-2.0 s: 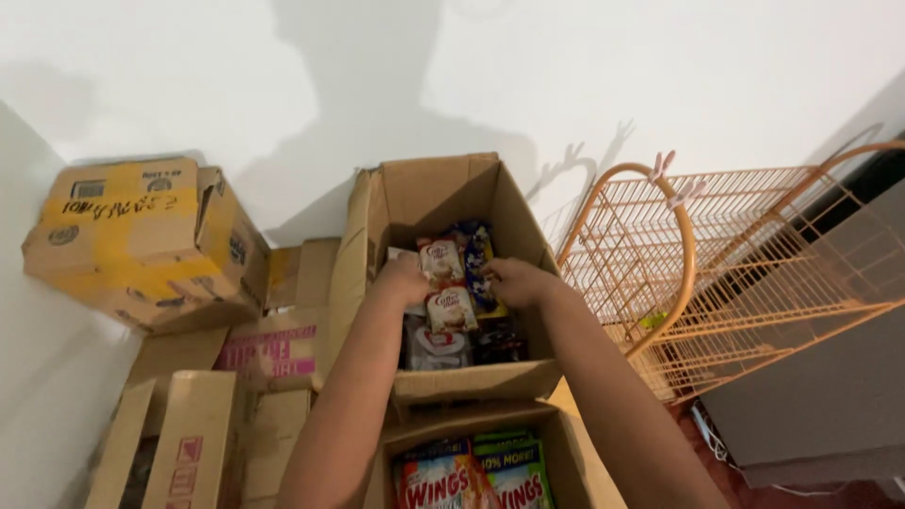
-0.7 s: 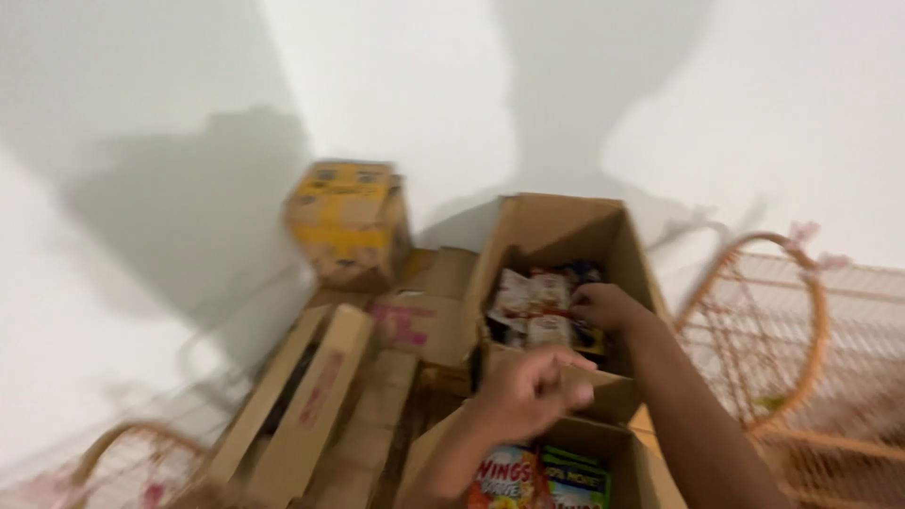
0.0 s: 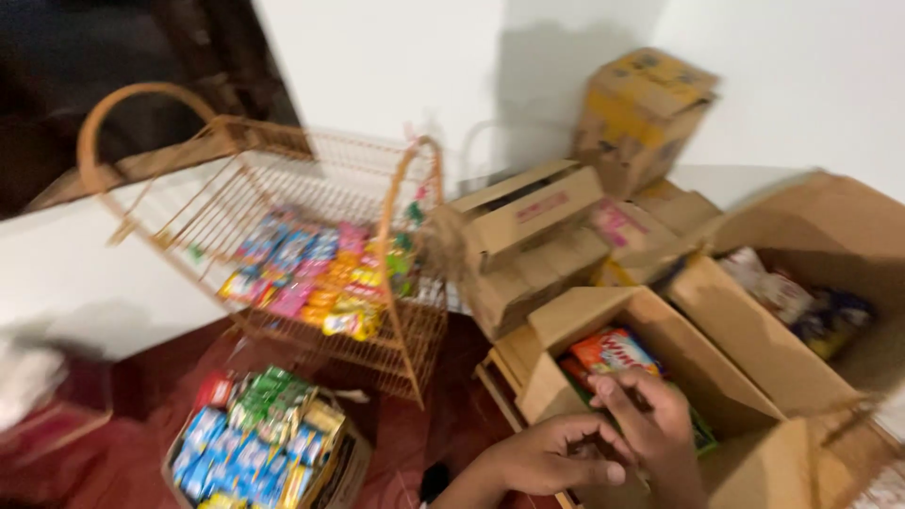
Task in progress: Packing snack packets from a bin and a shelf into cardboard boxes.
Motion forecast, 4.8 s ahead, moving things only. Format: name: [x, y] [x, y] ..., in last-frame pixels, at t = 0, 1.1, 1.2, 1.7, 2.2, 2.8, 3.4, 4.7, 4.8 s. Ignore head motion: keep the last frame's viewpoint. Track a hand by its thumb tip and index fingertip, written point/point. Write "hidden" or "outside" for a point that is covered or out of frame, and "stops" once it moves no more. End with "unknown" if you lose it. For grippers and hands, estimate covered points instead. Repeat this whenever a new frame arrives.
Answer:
bunch of green Milo sachets: [271, 402] [271, 402] [271, 402] [272, 389] [266, 393] [264, 390] [279, 380] [731, 220] [736, 214]
left hand: [614, 474]/[623, 460] [262, 423]/[269, 422] [263, 419]/[269, 419] [273, 412]/[269, 413] [272, 418]/[264, 411] [229, 388]/[247, 388] [232, 368]/[257, 365] [747, 201]/[749, 185] [757, 194]/[759, 185]
right hand: [608, 385]/[599, 383] [246, 417]/[268, 409] [255, 414]/[270, 401] [267, 391]/[276, 363] [239, 398]/[248, 362] [242, 379]/[249, 368] [242, 367]/[270, 351] [714, 227]/[770, 204] [736, 205]/[758, 197]

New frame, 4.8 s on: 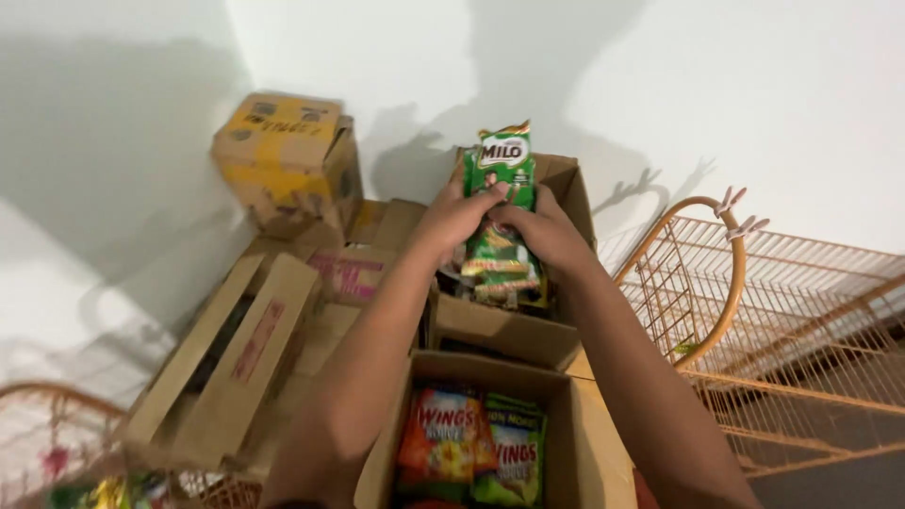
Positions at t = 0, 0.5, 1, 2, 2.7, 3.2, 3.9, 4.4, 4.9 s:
bunch of green Milo sachets: [501, 209] [486, 243] [487, 239] [477, 211] [475, 215] [475, 215] hidden hidden hidden
left hand: [504, 187]/[497, 171] [486, 212]/[476, 202] [467, 256]/[468, 254] [481, 231]/[484, 228] [479, 300]/[468, 267] [409, 500]/[381, 455] outside outside outside
right hand: [497, 210]/[506, 185] [488, 218]/[504, 216] [490, 265]/[494, 251] [489, 233]/[489, 229] [511, 292]/[503, 268] [419, 437]/[404, 406] outside outside outside

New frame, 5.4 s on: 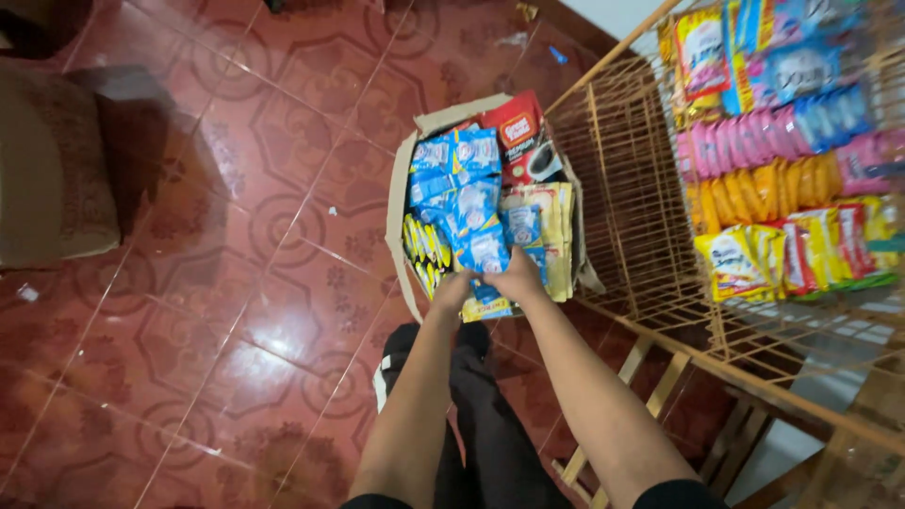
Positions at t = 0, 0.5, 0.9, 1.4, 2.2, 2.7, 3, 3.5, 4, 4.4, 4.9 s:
bunch of blue milk powder sachets: [478, 232] [495, 289] [497, 297] [509, 302] [542, 344] [586, 370] [592, 382] [594, 381] [613, 409] [705, 499] outside
left hand: [475, 270]/[479, 275] [473, 287]/[471, 300] [502, 301]/[490, 285] [509, 299]/[500, 289] [557, 329]/[547, 293] [564, 361]/[547, 309] [566, 368]/[549, 316] [588, 375]/[558, 309] [604, 398]/[586, 331] outside/[696, 416] outside
right hand: [483, 273]/[502, 249] [507, 334]/[518, 282] [516, 352]/[530, 285] [524, 358]/[538, 288] [542, 360]/[545, 319] [619, 378]/[607, 331] [629, 387]/[608, 339] [626, 384]/[612, 336] [639, 416]/[630, 364] [705, 505]/[710, 450] outside

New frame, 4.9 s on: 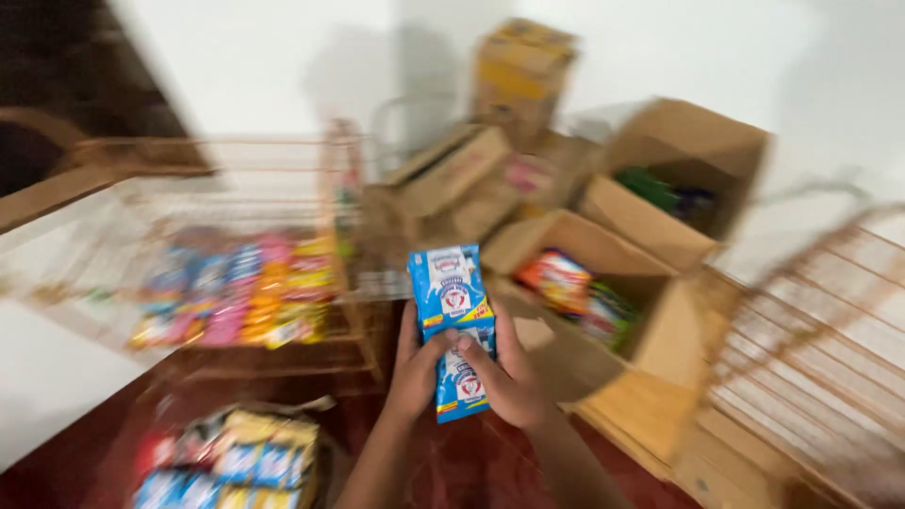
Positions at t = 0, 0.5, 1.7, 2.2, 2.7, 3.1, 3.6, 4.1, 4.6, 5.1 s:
bunch of blue milk powder sachets: [455, 328] [684, 181] [695, 202] [676, 209] [678, 204] [683, 197] [696, 178] stops
left hand: [453, 331]/[439, 292] [667, 191]/[667, 168] [669, 206]/[666, 194] [653, 195]/[675, 185] [659, 198]/[678, 184] [661, 192]/[673, 182] [687, 165]/[699, 154] [684, 264]/[700, 229] [588, 317]/[567, 265] [391, 338]/[374, 294]
right hand: [466, 336]/[476, 292] [686, 213]/[733, 160] [679, 222]/[693, 204] [674, 230]/[687, 232] [680, 205]/[690, 207] [683, 195]/[701, 175] [707, 144]/[718, 121] [680, 266]/[692, 234] [582, 300]/[571, 263] [378, 335]/[392, 305]

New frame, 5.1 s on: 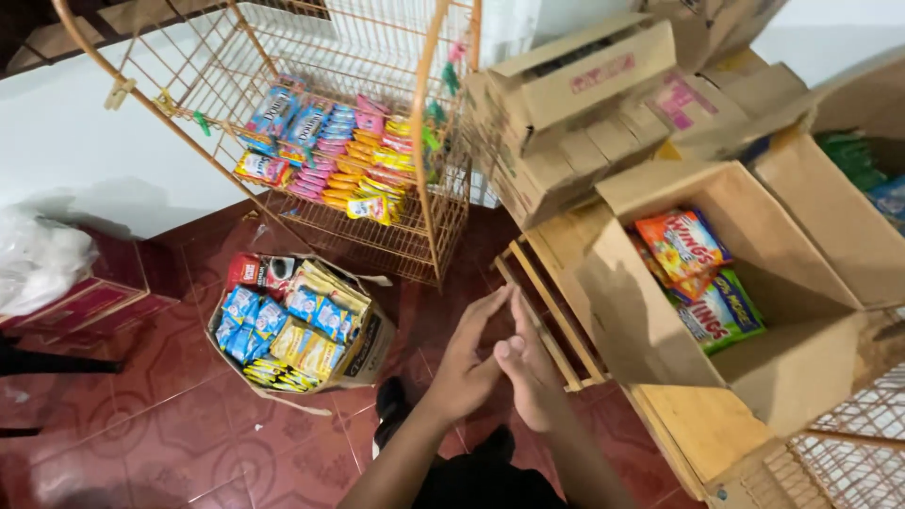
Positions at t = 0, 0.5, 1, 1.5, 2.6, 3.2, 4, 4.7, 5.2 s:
green Wings detergent packets: hidden [424, 159] [424, 159] [424, 159] [402, 219] [438, 276] [716, 347] [687, 351] [683, 341]
left hand: [518, 346]/[511, 287] [384, 269]/[394, 251] [390, 215]/[399, 209] [402, 192]/[408, 184] [386, 222]/[394, 204] [434, 249]/[439, 245] [727, 313]/[718, 285] [668, 297]/[693, 284] [667, 308]/[677, 298]
right hand: [504, 339]/[520, 291] [381, 266]/[405, 250] [397, 212]/[398, 212] [396, 161]/[401, 171] [406, 209]/[424, 197] [440, 274]/[461, 263] [704, 364]/[776, 371] [676, 376]/[690, 335] [678, 366]/[699, 313]

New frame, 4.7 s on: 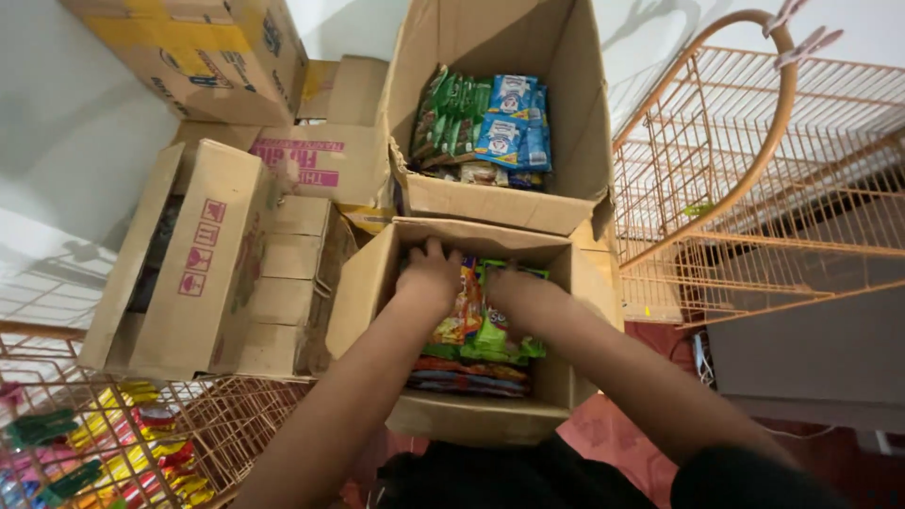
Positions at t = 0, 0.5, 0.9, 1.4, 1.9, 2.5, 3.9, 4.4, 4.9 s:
green Wings detergent packets: [506, 318] [493, 322] [445, 373] stops
left hand: [449, 288]/[456, 255] [459, 298]/[458, 276] [391, 431]/[397, 399] outside outside outside outside outside outside
right hand: [521, 347]/[497, 296] [512, 344]/[481, 279] [398, 434]/[388, 378] outside outside outside/[163, 480] outside outside outside

